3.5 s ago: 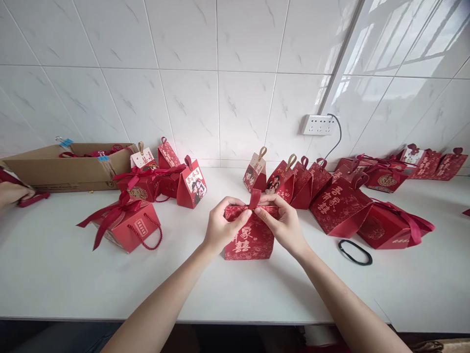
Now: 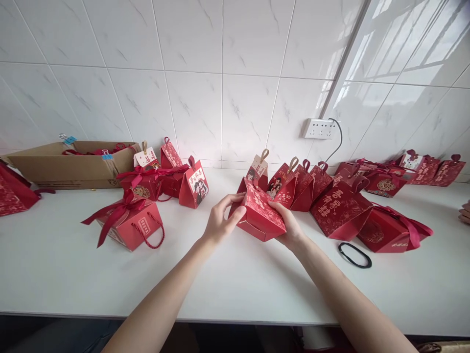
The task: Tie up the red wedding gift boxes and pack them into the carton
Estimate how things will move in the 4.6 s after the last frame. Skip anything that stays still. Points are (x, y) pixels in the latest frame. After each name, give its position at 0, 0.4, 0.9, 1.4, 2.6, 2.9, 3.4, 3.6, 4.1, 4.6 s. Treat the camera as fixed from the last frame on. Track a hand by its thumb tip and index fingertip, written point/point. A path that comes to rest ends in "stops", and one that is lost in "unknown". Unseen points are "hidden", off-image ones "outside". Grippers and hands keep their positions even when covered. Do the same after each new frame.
red floral gift box with gold characters: (259, 213) (257, 201) (259, 201) (253, 204) (257, 210) (256, 206) (247, 206) (246, 206) (252, 203) (254, 204)
left hand: (245, 206)/(247, 197) (243, 199)/(236, 208) (244, 200)/(240, 211) (239, 197)/(236, 206) (229, 192)/(242, 190) (242, 203)/(236, 187) (248, 204)/(231, 191) (246, 201)/(230, 191) (237, 196)/(238, 188) (234, 195)/(238, 187)
right hand: (268, 202)/(263, 205) (271, 198)/(278, 183) (273, 197)/(278, 182) (266, 201)/(267, 193) (271, 197)/(263, 206) (271, 195)/(262, 202) (262, 202)/(253, 203) (260, 204)/(251, 204) (263, 206)/(256, 205) (264, 207)/(257, 206)

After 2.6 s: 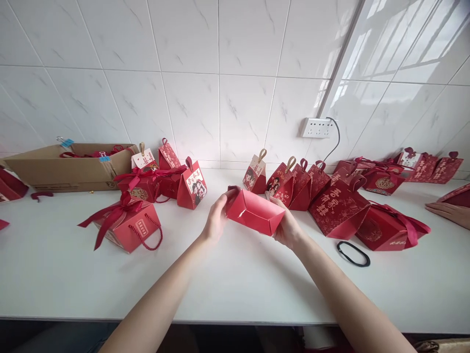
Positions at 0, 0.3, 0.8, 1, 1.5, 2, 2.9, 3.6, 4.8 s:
red floral gift box with gold characters: (254, 211) (253, 206) (244, 206) (243, 207) (250, 204) (252, 205) (252, 214) (248, 199) (250, 204)
left hand: (226, 193)/(240, 190) (239, 203)/(234, 187) (245, 204)/(229, 192) (243, 202)/(228, 192) (234, 196)/(235, 188) (231, 196)/(236, 188) (229, 200)/(228, 207) (229, 198)/(232, 203) (254, 218)/(232, 185)
right hand: (268, 197)/(261, 207) (269, 195)/(259, 202) (260, 202)/(251, 203) (257, 205)/(249, 204) (260, 206)/(254, 205) (261, 207)/(254, 206) unknown

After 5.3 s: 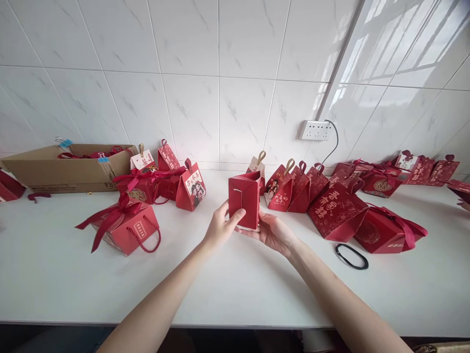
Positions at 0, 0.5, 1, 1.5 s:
red floral gift box with gold characters: (245, 201) (257, 201) (263, 202) (261, 202)
left hand: (245, 209)/(245, 203) (254, 224)/(248, 196) stops

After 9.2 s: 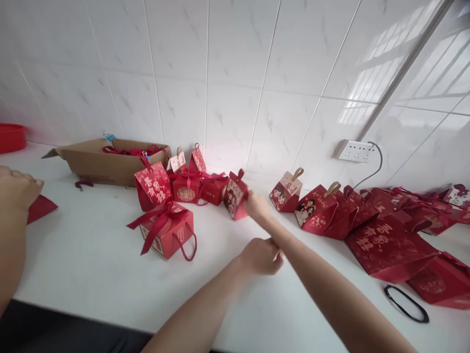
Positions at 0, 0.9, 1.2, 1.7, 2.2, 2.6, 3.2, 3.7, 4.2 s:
red gift box with cartoon wedding couple: (236, 197) (287, 226) (293, 221) (299, 212) (297, 232) (316, 264) (320, 270) (330, 280) (320, 268)
right hand: (243, 203)/(243, 199) (311, 219)/(304, 222) (315, 219)/(304, 218) (321, 247)/(311, 225) (313, 240)/(305, 219) (326, 234)/(321, 231) (326, 244)/(333, 252) (335, 254)/(344, 265) (326, 241)/(322, 227)

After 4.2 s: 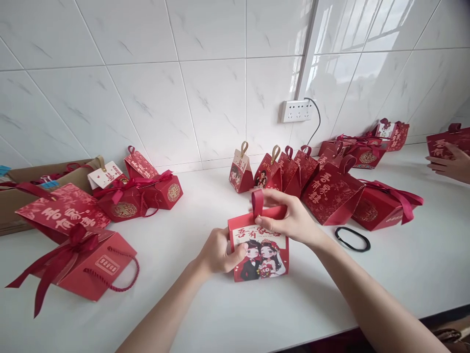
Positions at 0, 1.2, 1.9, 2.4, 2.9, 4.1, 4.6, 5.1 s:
red gift box with cartoon wedding couple: (258, 246) (244, 234) (248, 239) (248, 242) (249, 242) (250, 244) stops
left hand: (245, 244)/(242, 246) (233, 221)/(228, 208) (240, 220)/(233, 220) (243, 220)/(237, 223) (244, 222)/(239, 226) (244, 222)/(238, 227) (245, 224)/(240, 223) (245, 223)/(241, 224)
right hand: (256, 217)/(255, 201) (250, 218)/(254, 202) (251, 214)/(255, 204) (259, 216)/(246, 215) (258, 218)/(249, 203) (258, 221)/(247, 213) (250, 219)/(252, 220) (254, 215)/(250, 222)

